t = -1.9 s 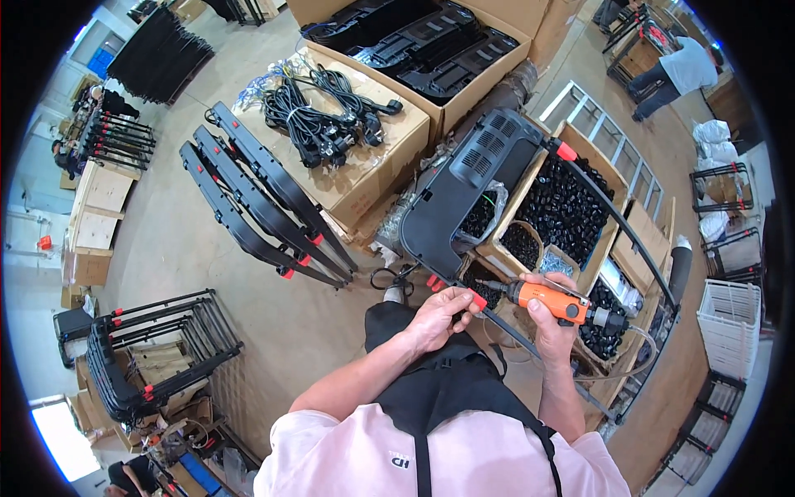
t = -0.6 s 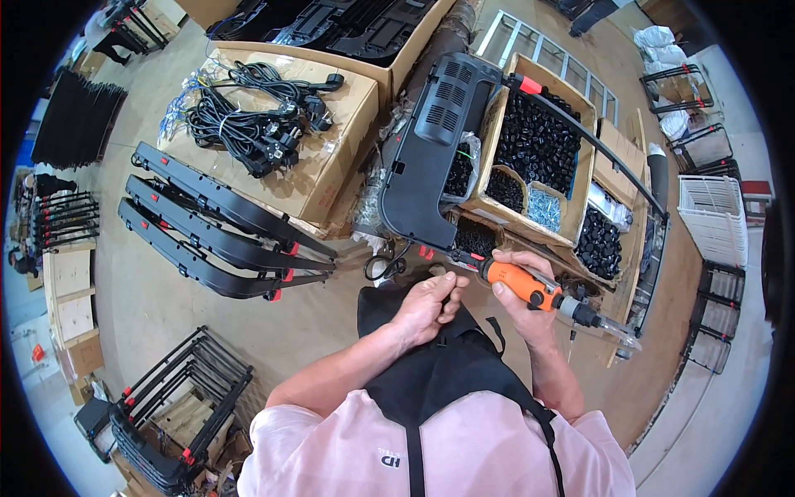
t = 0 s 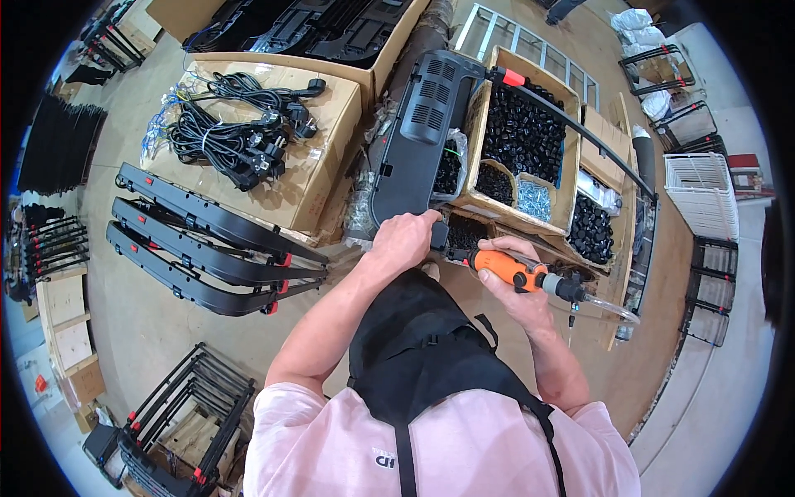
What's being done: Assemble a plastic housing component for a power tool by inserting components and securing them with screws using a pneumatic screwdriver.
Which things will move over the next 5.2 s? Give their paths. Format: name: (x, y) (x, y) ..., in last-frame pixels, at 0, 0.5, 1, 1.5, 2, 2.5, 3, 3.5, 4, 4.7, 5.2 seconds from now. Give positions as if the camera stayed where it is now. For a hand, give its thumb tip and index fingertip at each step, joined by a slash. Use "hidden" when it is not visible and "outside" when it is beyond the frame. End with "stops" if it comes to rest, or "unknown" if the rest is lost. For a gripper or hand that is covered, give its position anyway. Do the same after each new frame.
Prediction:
orange pneumatic screwdriver: (513, 272) (498, 269) (487, 269) (496, 270) (486, 265) (453, 258) (446, 258) (448, 252) (463, 217) (441, 189) (419, 182)
handful of black screws: hidden hidden hidden (421, 273) (416, 269) (422, 279) (414, 281) (405, 282) (400, 238) (403, 223) (412, 254)
left hand: (424, 230)/(433, 217) (422, 234)/(432, 218) (411, 238)/(416, 245) (419, 244)/(427, 255) (410, 242)/(422, 245) (416, 253)/(431, 260) (414, 261)/(425, 266) (405, 253)/(413, 261) (388, 209)/(402, 212) (388, 200)/(408, 200) (405, 224)/(425, 226)
right hand: (484, 274)/(496, 244) (469, 273)/(477, 244) (460, 274)/(463, 251) (463, 276)/(469, 244) (453, 274)/(459, 239) (425, 264)/(427, 233) (420, 262)/(420, 238) (420, 259)/(421, 235) (429, 231)/(436, 192) (410, 204)/(413, 166) (389, 194)/(387, 170)

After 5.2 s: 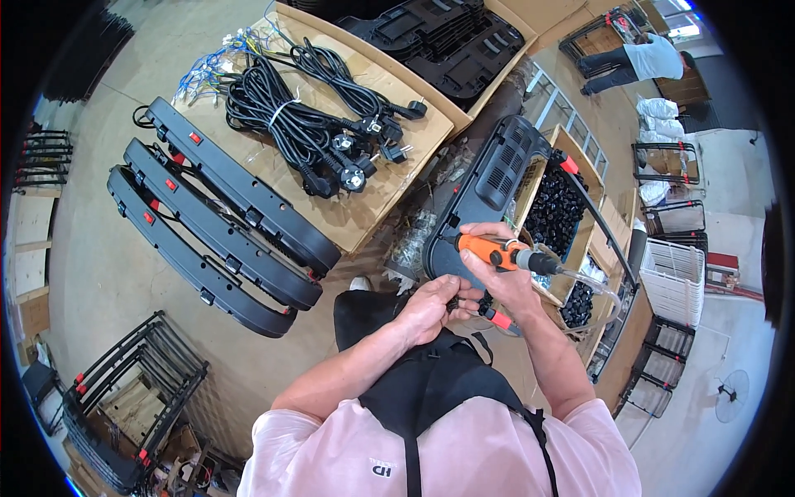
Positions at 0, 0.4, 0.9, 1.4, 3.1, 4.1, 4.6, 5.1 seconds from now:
orange pneumatic screwdriver: (499, 253) (498, 249) (532, 258) (594, 238) (595, 150) (609, 152) (600, 137) (580, 122)
handful of black screws: (452, 303) (441, 299) (435, 276) (505, 230) hidden (536, 169) (536, 156) (544, 177)
left hand: (454, 274)/(469, 280) (442, 273)/(456, 280) (436, 248)/(449, 253) (502, 200)/(513, 207) (540, 177)/(544, 184) (530, 147)/(538, 153) (530, 135)/(541, 141) (541, 157)/(550, 164)
right hand: (468, 253)/(473, 231) (465, 252)/(469, 230) (498, 261)/(515, 227) (571, 237)/(584, 210) (579, 150)/(579, 140) (596, 149)/(596, 134) (586, 135)/(587, 120) (562, 124)/(564, 111)

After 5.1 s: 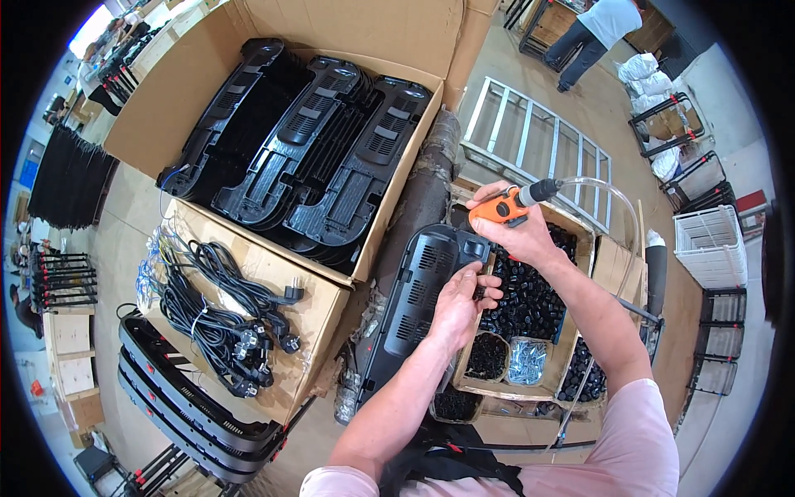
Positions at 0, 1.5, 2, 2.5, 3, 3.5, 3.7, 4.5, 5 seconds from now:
orange pneumatic screwdriver: (503, 206) (500, 241) (484, 251) (475, 242) (447, 233) (443, 230) (437, 230) (611, 332) (573, 329)
handful of black screws: (478, 292) (437, 276) (433, 276) (440, 270) (459, 353) hidden hidden hidden hidden
left hand: (469, 268)/(486, 269) (418, 252)/(431, 253) (409, 253)/(424, 254) (419, 249)/(432, 247) (453, 332)/(468, 328) (447, 378)/(461, 379) (443, 384)/(456, 384) (469, 397)/(456, 384) (498, 317)/(500, 304)
right hand: (476, 225)/(477, 201) (470, 258)/(474, 217) (454, 268)/(458, 227) (448, 257)/(452, 219) (419, 254)/(421, 232) (417, 249)/(422, 225) (412, 250)/(419, 229) (591, 335)/(602, 306) (558, 327)/(567, 313)

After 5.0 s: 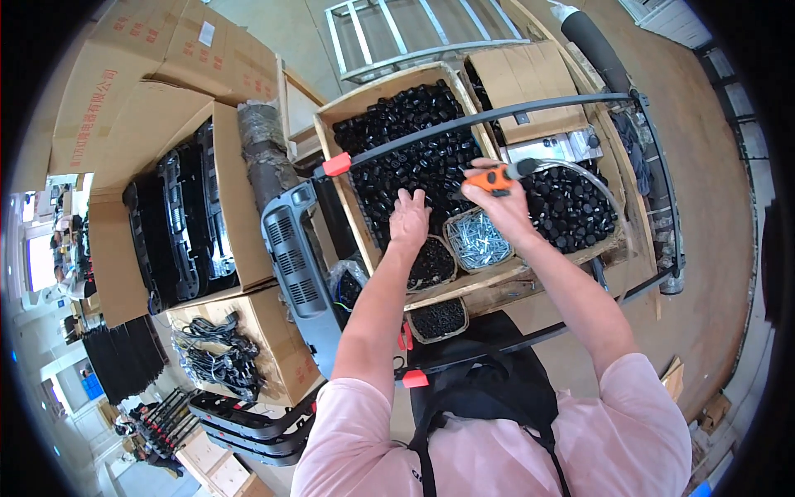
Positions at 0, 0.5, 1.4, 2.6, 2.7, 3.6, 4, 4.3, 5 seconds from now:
orange pneumatic screwdriver: (494, 178) (472, 184) stops
small black plastic roller: hidden hidden (412, 285) (379, 324) (371, 329) (316, 345) stops
small black plastic roller: hidden hidden hidden (394, 326) (390, 331) hidden hidden (340, 352) (336, 326)
left hand: (429, 211)/(421, 198) (425, 208)/(423, 201) (407, 282)/(419, 280) (375, 312)/(395, 312) (370, 317)/(389, 318) (358, 381)/(357, 364) (341, 374)/(348, 358) (328, 361)/(340, 347) (328, 321)/(343, 323)
right hand: (466, 189)/(474, 166) (472, 222)/(471, 213) (465, 261)/(467, 257) (392, 319)/(389, 316) (380, 335)/(374, 327) (324, 344)/(317, 337) (324, 344)/(317, 336) (316, 333)/(310, 325) (333, 340)/(322, 330)

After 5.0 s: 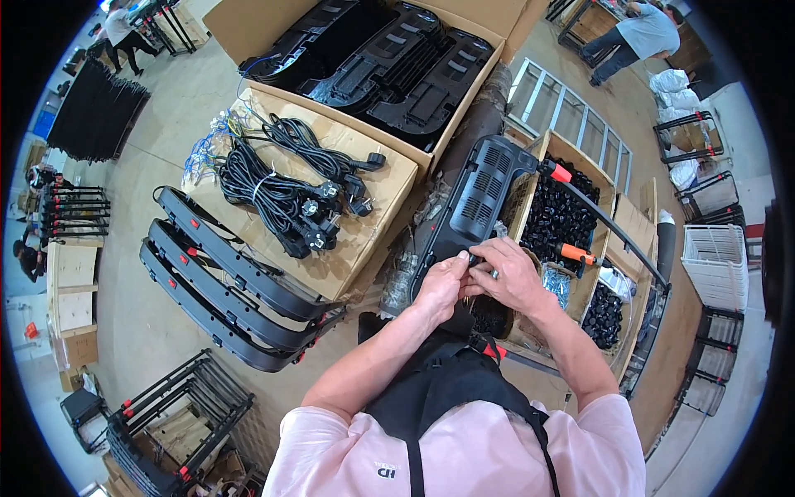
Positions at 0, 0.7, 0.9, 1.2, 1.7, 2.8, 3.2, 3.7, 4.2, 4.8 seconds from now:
orange pneumatic screwdriver: (576, 253) (576, 253) (576, 253) (576, 253) (576, 253) (576, 253) (574, 255) (573, 237) (616, 252) (588, 228)
small black plastic roller: (472, 260) (475, 164) (475, 165) hidden hidden (475, 164) stops
handful of black screws: hidden hidden hidden hidden hidden (521, 267) (527, 272) (526, 260) (524, 246) (506, 227)
left hand: (467, 250)/(480, 262) (483, 270)/(498, 280) (483, 269)/(498, 278) (493, 270)/(504, 278) (508, 265)/(514, 271) (511, 251)/(522, 263) (531, 256)/(537, 263) (535, 271)/(535, 271) (521, 224)/(533, 228) (501, 206)/(516, 206)
right hand: (482, 268)/(481, 252) (480, 171)/(478, 156) (477, 173)/(475, 158) (495, 177)/(497, 167) (509, 275)/(502, 264) (539, 273)/(536, 264) (565, 254)/(567, 255) (554, 237)/(563, 230) (596, 248)/(604, 226) (565, 226)/(575, 201)

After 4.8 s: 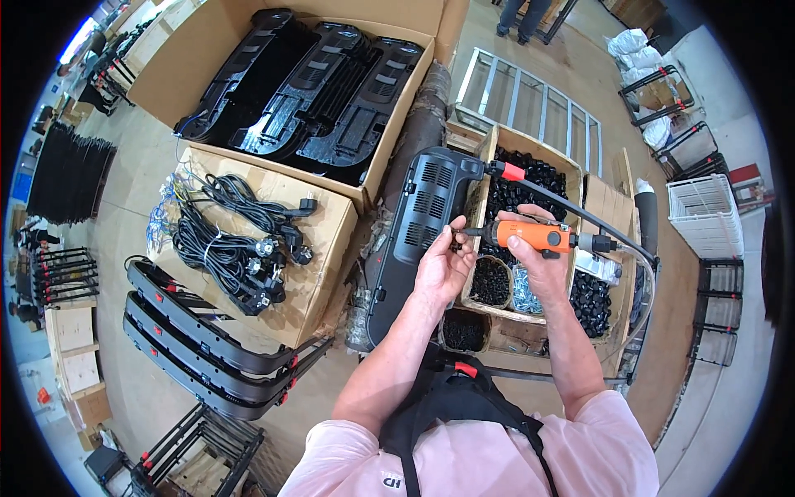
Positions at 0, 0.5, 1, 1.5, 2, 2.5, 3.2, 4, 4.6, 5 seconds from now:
orange pneumatic screwdriver: (537, 236) (480, 169) (459, 154) (443, 141) (475, 162) (503, 215) (501, 212) (500, 205) (484, 194) (464, 175)
handful of black screws: (455, 246) hidden hidden hidden hidden (422, 251) (423, 254) (425, 258) (444, 270) hidden
left hand: (445, 226)/(462, 221) (453, 247)/(469, 251) (449, 254)/(465, 253) (440, 250)/(453, 251) (425, 240)/(435, 239) (410, 225)/(427, 225) (424, 229)/(440, 231) (422, 230)/(432, 238) (436, 247)/(452, 248) (442, 275)/(455, 275)
right hand: (511, 239)/(521, 207) (454, 176)/(465, 148) (434, 165)/(442, 138) (421, 163)/(425, 143) (447, 174)/(453, 144) (477, 225)/(484, 190) (479, 227)/(482, 194) (474, 220)/(476, 183) (456, 204)/(465, 170) (439, 186)/(447, 157)

